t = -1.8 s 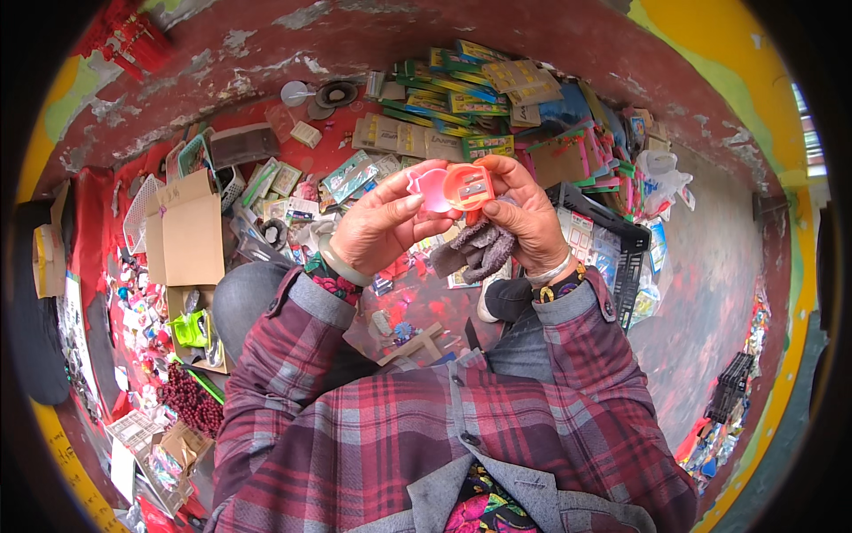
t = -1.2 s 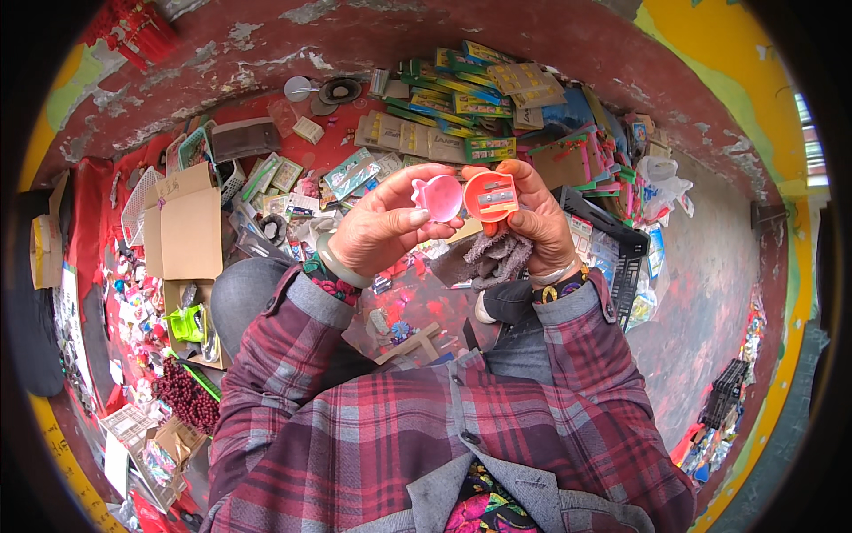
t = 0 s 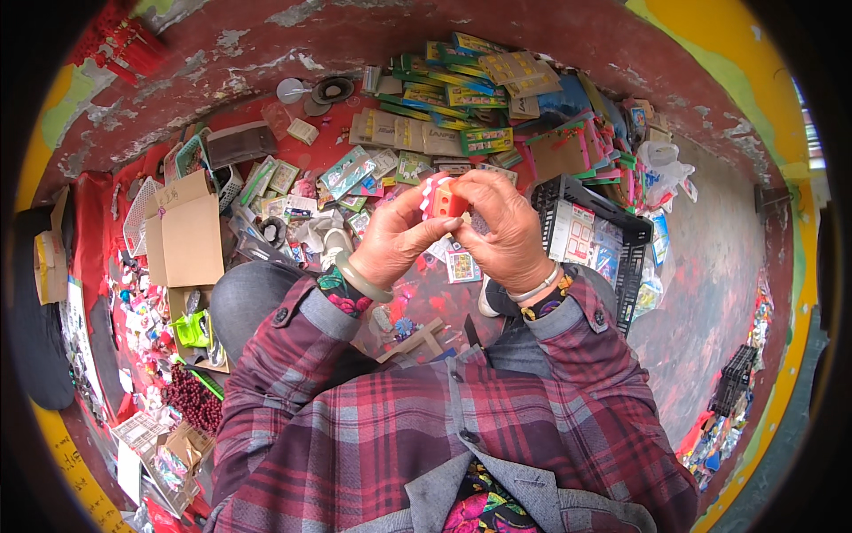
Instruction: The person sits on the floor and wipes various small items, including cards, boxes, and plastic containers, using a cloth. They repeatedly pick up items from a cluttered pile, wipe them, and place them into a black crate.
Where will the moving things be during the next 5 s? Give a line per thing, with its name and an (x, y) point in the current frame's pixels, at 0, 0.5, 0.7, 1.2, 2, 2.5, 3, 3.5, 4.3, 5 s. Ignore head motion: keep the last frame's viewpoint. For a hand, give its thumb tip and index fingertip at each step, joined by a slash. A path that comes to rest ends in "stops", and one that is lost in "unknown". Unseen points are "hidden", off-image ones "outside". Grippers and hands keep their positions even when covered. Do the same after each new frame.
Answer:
orange pencil sharpener with pink lid: (442, 199) (446, 193) (449, 192) (444, 193) (443, 202) (448, 208) (443, 207) (374, 151) (246, 327) hidden
gray-purple wiping cloth: (478, 224) (488, 220) (487, 220) (479, 223) (496, 214) (496, 215) (472, 245) (462, 242) (462, 242) (454, 257)
left hand: (451, 220)/(451, 180) (426, 192)/(444, 165) (427, 190)/(444, 163) (449, 213)/(448, 170) (439, 225)/(441, 177) (438, 232)/(439, 191) (441, 225)/(438, 204) (373, 158)/(373, 136) (233, 320)/(236, 318) (258, 281)/(269, 281)
right hand: (456, 223)/(458, 186) (458, 219)/(466, 183) (458, 216)/(467, 179) (457, 219)/(457, 182) (462, 224)/(468, 189) (461, 228)/(465, 190) (458, 215)/(451, 195) (463, 169)/(453, 153) (447, 185)/(441, 190) (432, 206)/(426, 210)

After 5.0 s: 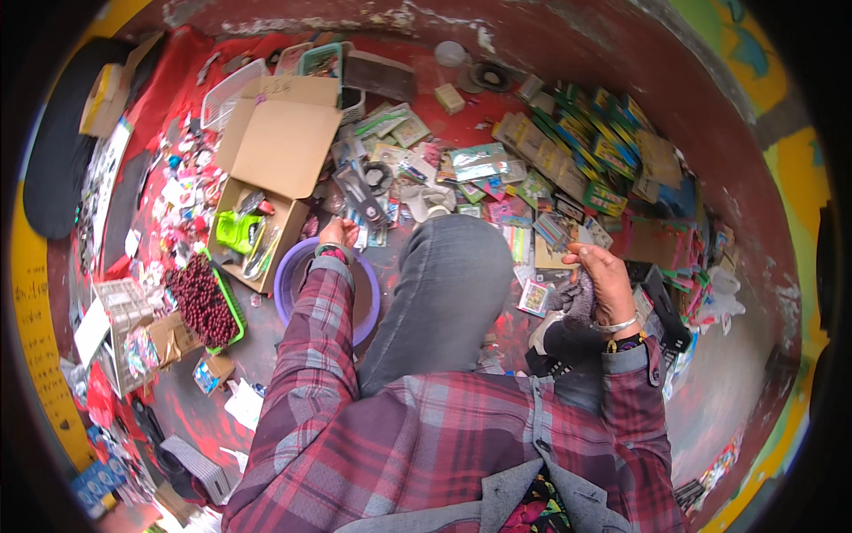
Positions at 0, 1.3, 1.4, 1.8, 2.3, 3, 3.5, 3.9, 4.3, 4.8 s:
gray-purple wiping cloth: (578, 300) (632, 304) (632, 302) (636, 311) (640, 309) (626, 307) (742, 281) (632, 216) (627, 247) (638, 229)
teal cartoon card pack: (479, 161) (479, 161) (479, 161) (485, 154) (606, 172) (633, 246) (633, 231) (626, 217) (629, 262) (638, 223)
left hand: (336, 216)/(348, 221) (463, 184)/(460, 152) (462, 186)/(461, 153) (473, 170)/(472, 154) (586, 171)/(592, 162) (619, 200)/(635, 223) (607, 167)/(643, 201) (585, 167)/(621, 197) (607, 201)/(638, 227) (609, 173)/(645, 189)
right hand: (584, 248)/(572, 247) (656, 273)/(635, 275) (654, 274)/(634, 276) (655, 283)/(635, 281) (664, 266)/(651, 253) (641, 255)/(629, 249) (781, 288)/(782, 260) (579, 264)/(598, 212) (634, 229)/(657, 194) (612, 248)/(634, 209)

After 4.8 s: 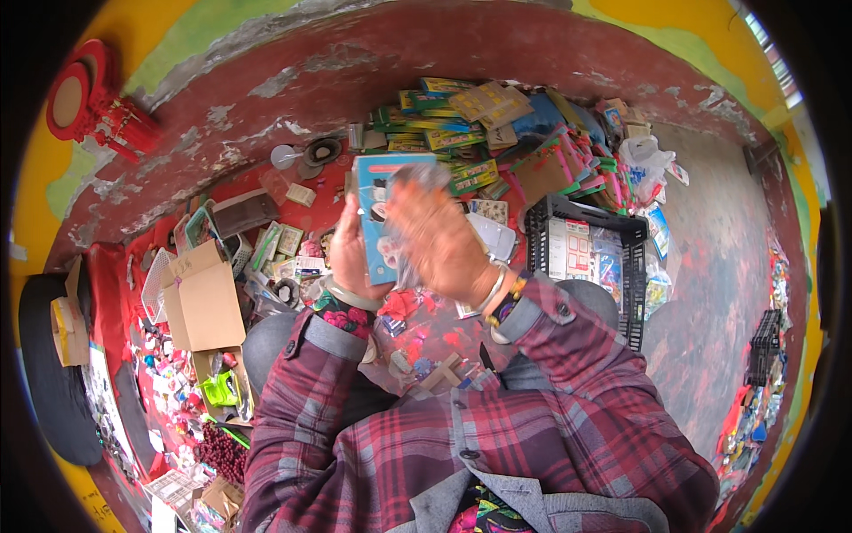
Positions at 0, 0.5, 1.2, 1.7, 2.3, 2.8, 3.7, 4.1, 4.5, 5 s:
gray-purple wiping cloth: (414, 213) (435, 236) (479, 194) (425, 267) (407, 281) (409, 282) (425, 281) (389, 214) (433, 244) (450, 253)
teal cartoon card pack: (393, 216) (416, 223) (434, 231) (442, 210) (407, 212) (398, 232) (405, 236) (372, 209) (388, 218) (413, 216)
strip of tan tape: hidden hidden (429, 218) (417, 203) (402, 186) (397, 187) (376, 182) (366, 179) (386, 202) (422, 201)
left hand: (355, 196)/(397, 176) (399, 220)/(422, 205) (403, 210)/(423, 201) (404, 205)/(429, 196) (356, 203)/(406, 190) (355, 209)/(402, 193) (373, 211)/(415, 194) (334, 195)/(385, 178) (350, 198)/(381, 177) (409, 219)/(416, 195)
right hand: (405, 246)/(391, 204) (438, 192)/(439, 155) (494, 151)/(492, 138) (415, 236)/(401, 207) (394, 249)/(385, 209) (395, 244)/(385, 205) (404, 219)/(393, 182) (382, 275)/(357, 246) (453, 188)/(435, 168) (419, 199)/(428, 199)

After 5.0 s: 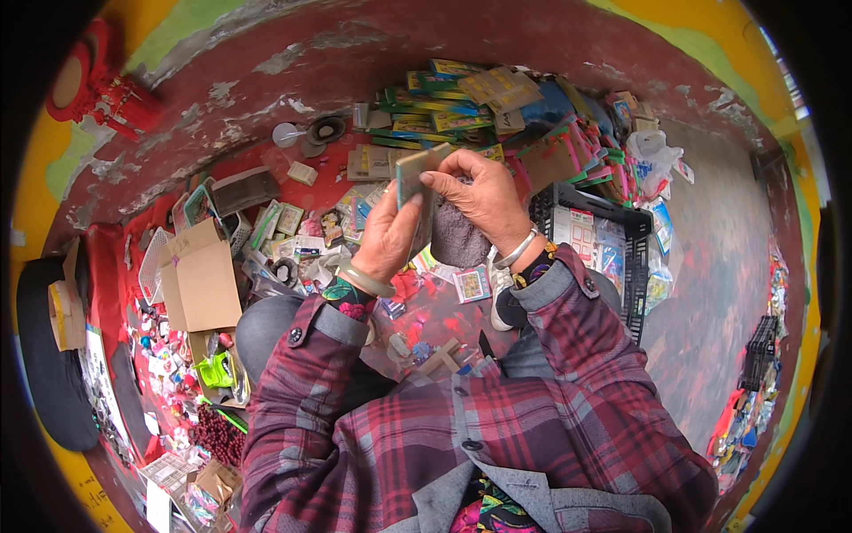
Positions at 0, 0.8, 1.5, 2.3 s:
gray-purple wiping cloth: (458, 235) (459, 236) (490, 236) hidden
teal cartoon card pack: (421, 195) (408, 212) (348, 180) (384, 185)
strip of tan tape: (431, 180) (433, 185) (440, 206) (435, 221)
left hand: (417, 198)/(425, 173) (395, 179)/(414, 180) (308, 165)/(327, 152) (402, 205)/(404, 182)
right hand: (429, 177)/(438, 178) (446, 176)/(444, 182) (458, 199)/(464, 193) (430, 211)/(436, 211)

